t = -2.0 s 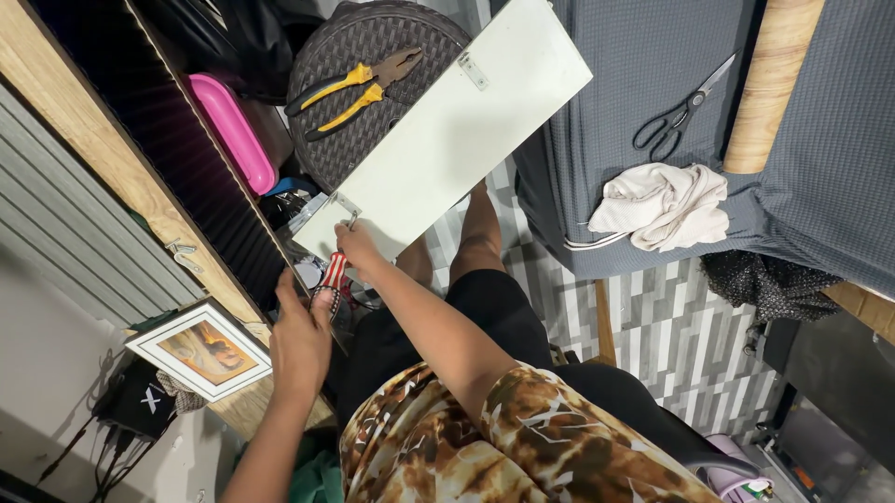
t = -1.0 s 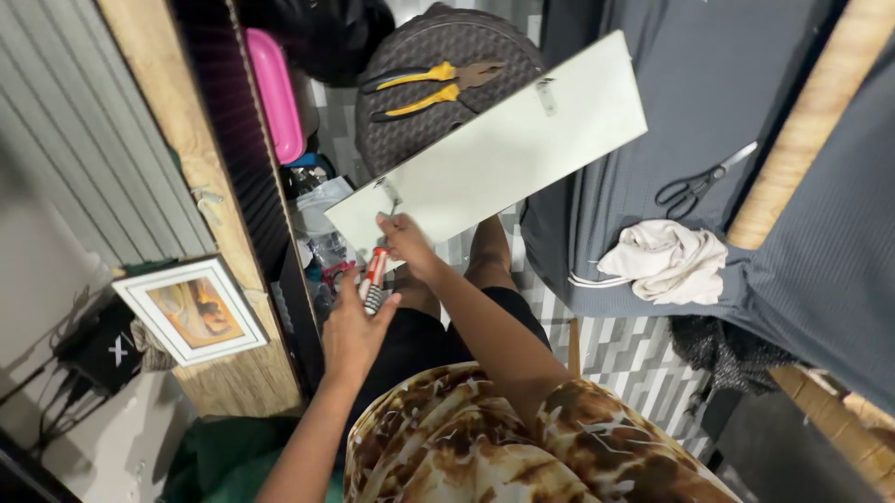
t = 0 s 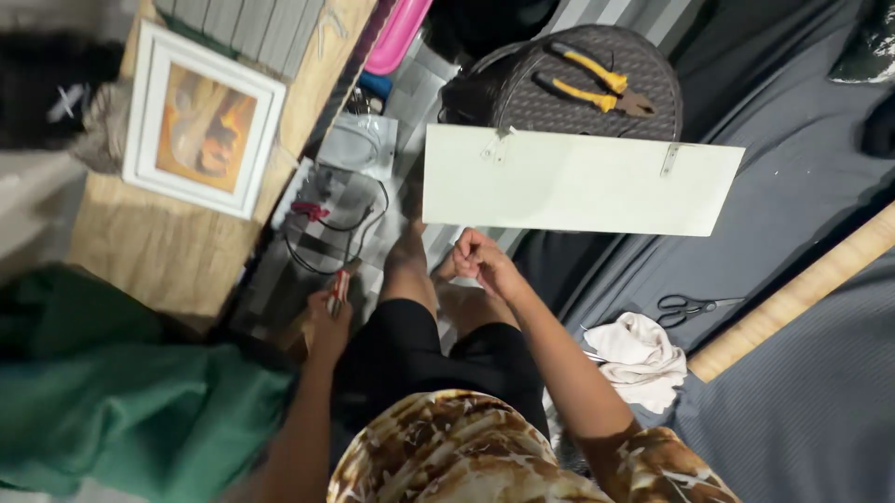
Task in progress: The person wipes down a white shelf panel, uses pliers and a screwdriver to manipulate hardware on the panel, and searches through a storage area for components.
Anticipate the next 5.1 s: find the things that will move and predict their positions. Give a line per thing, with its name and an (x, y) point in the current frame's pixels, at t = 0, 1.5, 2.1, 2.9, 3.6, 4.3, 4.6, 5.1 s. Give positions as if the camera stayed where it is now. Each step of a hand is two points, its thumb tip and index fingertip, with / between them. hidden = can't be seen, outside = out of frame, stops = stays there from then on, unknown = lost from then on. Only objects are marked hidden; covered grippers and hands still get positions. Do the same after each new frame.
flag-pattern screwdriver: (340, 286) (358, 226) stops
bagged coil of white cable: (358, 145) (397, 149) (429, 148) (436, 156) (434, 151) (427, 146) (428, 143) (434, 132)
yellow slotted plastic scraper: hidden hidden (327, 182) (327, 182) (327, 182) (327, 182) (318, 181) (309, 213)
left hand: (348, 303)/(326, 293) (368, 230)/(361, 229) (284, 224)/(280, 229) (323, 206)/(309, 200) (347, 179)/(334, 161) (318, 154)/(312, 149) (320, 140)/(314, 137) (325, 158)/(326, 160)
right hand: (472, 260)/(469, 255) (434, 170)/(433, 161) (457, 175)/(463, 166) (462, 181)/(468, 167) (457, 177)/(462, 169) (452, 174)/(459, 161) (455, 171)/(465, 155) (458, 164)/(469, 148)

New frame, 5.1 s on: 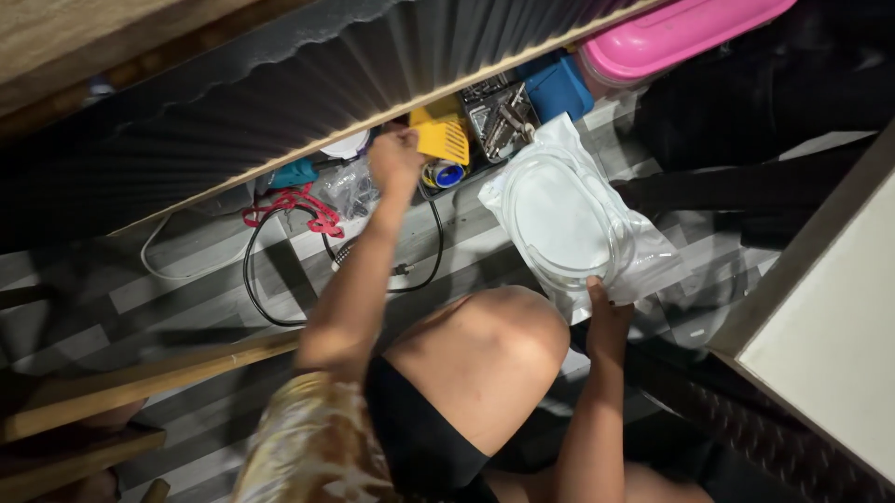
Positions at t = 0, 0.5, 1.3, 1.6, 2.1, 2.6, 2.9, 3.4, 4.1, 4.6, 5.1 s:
bagged coil of white cable: (566, 217) (562, 214) (560, 217) (561, 215) (563, 219) (464, 144) (507, 98) stops
yellow slotted plastic scraper: (441, 140) (330, 178) (280, 295) (284, 309) (282, 181) (310, 168) (406, 197) (642, 239) (561, 230) (532, 237) (609, 180)
crumpled clear plastic bag: hidden hidden (229, 223) (231, 233) (246, 226) (206, 233) (315, 197) stops
hardware box with blue lid: (529, 103) (529, 103) (529, 103) (529, 103) (529, 103) (529, 103) (529, 103) (535, 121) (516, 107) (566, 82) (566, 82)
left hand: (417, 130)/(413, 135) (272, 159)/(260, 165) (226, 263)/(222, 264) (231, 282)/(226, 281) (198, 155)/(196, 150) (210, 148)/(211, 159) (288, 210)/(292, 222) (495, 216)/(471, 162) (484, 214)/(461, 154) (455, 220)/(460, 166) (480, 172)/(456, 133)
right hand: (592, 281)/(608, 272) (588, 279)/(602, 267) (588, 281)/(599, 269) (590, 278)/(603, 263) (590, 277)/(604, 262) (481, 201)/(484, 190) (569, 112)/(577, 104) (544, 154)/(568, 127) (533, 127)/(568, 89) (628, 126)/(634, 112) (594, 181)/(596, 172)

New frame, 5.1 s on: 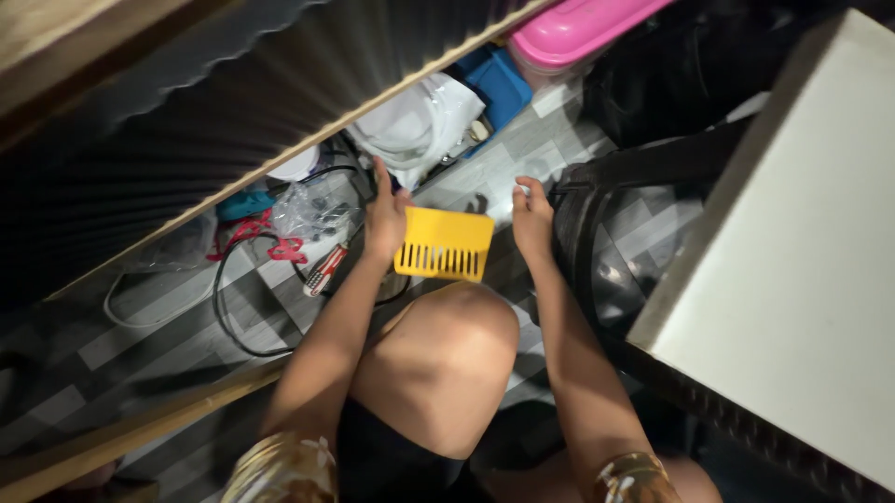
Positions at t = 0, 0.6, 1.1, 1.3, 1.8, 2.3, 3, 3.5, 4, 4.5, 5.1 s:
flag-pattern screwdriver: (333, 261) (335, 247) (342, 257) (377, 231) (518, 162) hidden hidden outside outside outside hidden
white shelf panel: (790, 258) (790, 258) (790, 258) (790, 258) (790, 258) (790, 258) (790, 258) (790, 258) (790, 258) (790, 258) (885, 483)
dark woven plastic stool: (622, 231) (622, 231) (622, 231) (622, 231) (622, 231) (622, 231) (622, 231) (622, 231) (622, 231) (622, 231) (808, 297)
yellow slotted plastic scraper: (443, 245) (349, 322) (316, 323) (314, 305) (317, 285) (348, 401) outside (776, 361) outside outside outside
left hand: (404, 194)/(375, 158) (329, 267)/(328, 269) (320, 266)/(315, 270) (338, 247)/(339, 232) (347, 206)/(350, 166) (401, 228)/(393, 161) outside outside (590, 160)/(581, 158) (606, 143)/(602, 143) outside
right hand: (516, 191)/(517, 182) (501, 223)/(502, 217) (485, 255)/(472, 253) (476, 279)/(465, 279) (850, 439)/(787, 452) outside outside outside outside outside (685, 497)/(645, 457)

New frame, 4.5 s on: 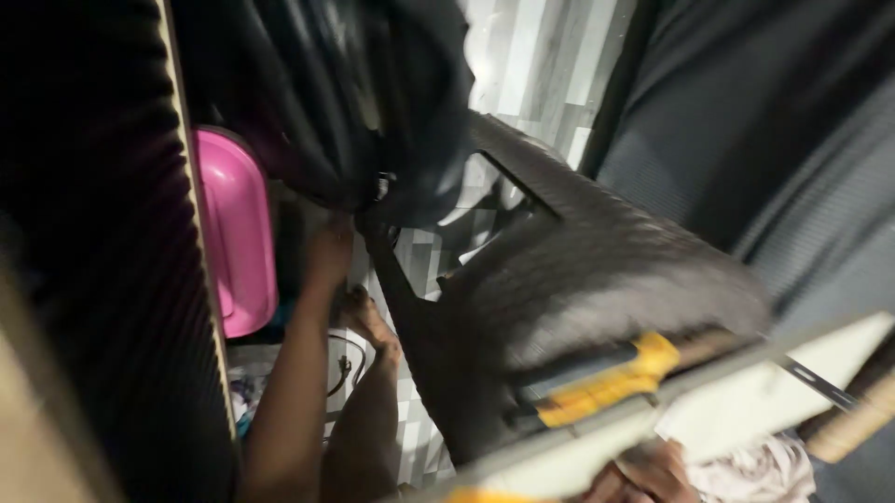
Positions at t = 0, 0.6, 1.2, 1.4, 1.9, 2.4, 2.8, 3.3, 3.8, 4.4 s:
white shelf panel: (713, 416) outside outside outside hidden hidden hidden hidden hidden hidden
dark woven plastic stool: (601, 328) (577, 357) (798, 304) outside hidden hidden hidden hidden hidden hidden
yellow-handled pliers: (636, 370) (610, 394) (627, 259) (630, 174) (723, 97) stops
metal L-bracket: hidden (427, 442) (622, 482) (630, 409) (553, 346) (543, 302) outside outside outside outside
left hand: (350, 230)/(349, 217) (469, 496)/(390, 404) (604, 421)/(499, 373) (606, 349)/(502, 319) (554, 289)/(466, 271) (547, 279)/(458, 257) (575, 415)/(562, 367) outside outside outside
right hand: (684, 479)/(663, 459) (640, 389)/(605, 381) (726, 196)/(673, 214) (777, 126)/(705, 138) (854, 232)/(841, 227) (876, 296)/(893, 249) (869, 249)/(827, 245) outside outside outside

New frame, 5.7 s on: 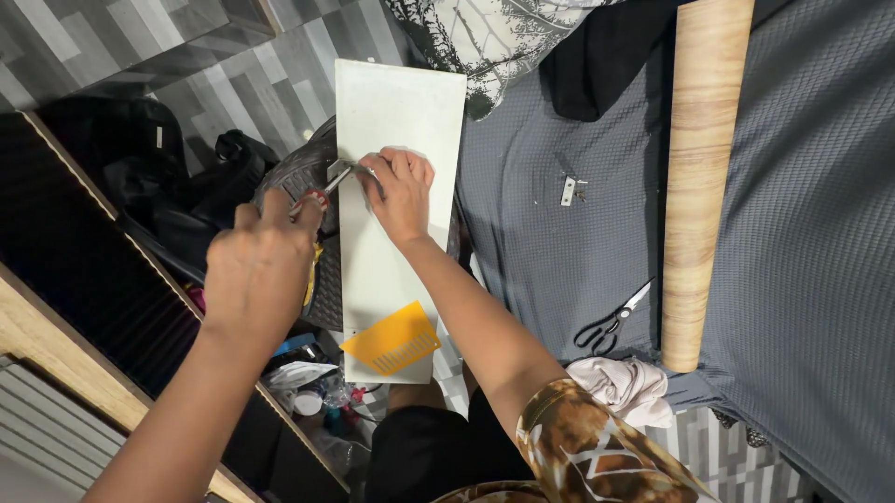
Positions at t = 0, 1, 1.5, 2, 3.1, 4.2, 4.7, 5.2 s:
flag-pattern screwdriver: (315, 201) (322, 196) (312, 220) (308, 214) (310, 220) (323, 197) (317, 200) (323, 190)
left hand: (294, 229)/(302, 207) (324, 240)/(317, 201) (306, 239)/(308, 231) (325, 224)/(302, 210) (307, 248)/(315, 237) (302, 221)/(313, 209) (311, 255)/(320, 195) (292, 221)/(303, 198)
right hand: (366, 180)/(364, 164) (345, 181)/(336, 168) (341, 196)/(333, 184) (343, 197)/(332, 183) (339, 193)/(337, 183) (344, 178)/(347, 160) (352, 176)/(344, 164) (353, 174)/(349, 163)

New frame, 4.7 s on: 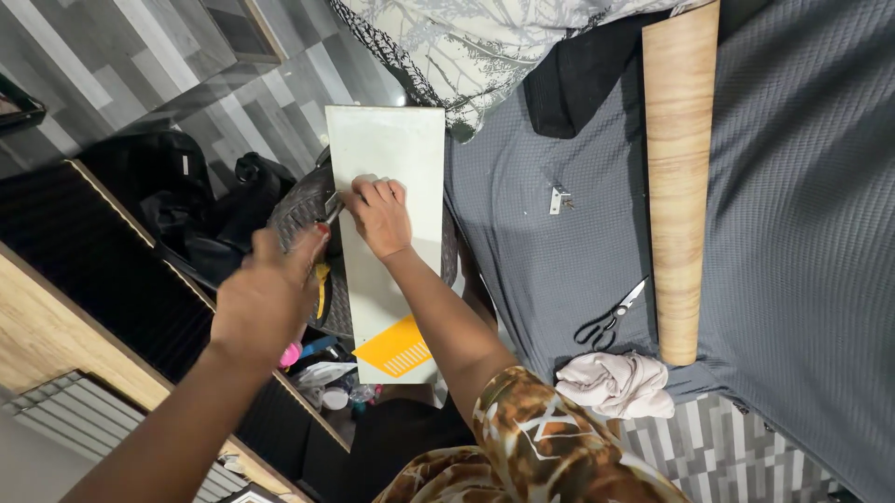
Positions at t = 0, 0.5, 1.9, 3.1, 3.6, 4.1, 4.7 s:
flag-pattern screwdriver: (320, 231) (325, 224) (339, 223) (331, 233) (295, 223) (291, 235) (299, 243)
left hand: (314, 283)/(319, 231) (296, 256)/(304, 236) (319, 272)/(334, 248) (314, 265)/(312, 258) (291, 272)/(310, 222) (279, 253)/(294, 232) (287, 269)/(294, 251)
right hand: (352, 205)/(344, 196) (352, 203)/(349, 193) (353, 209)/(348, 196) (347, 209)/(349, 190) (311, 225)/(312, 203) (285, 252)/(291, 234) (277, 246)/(283, 243)

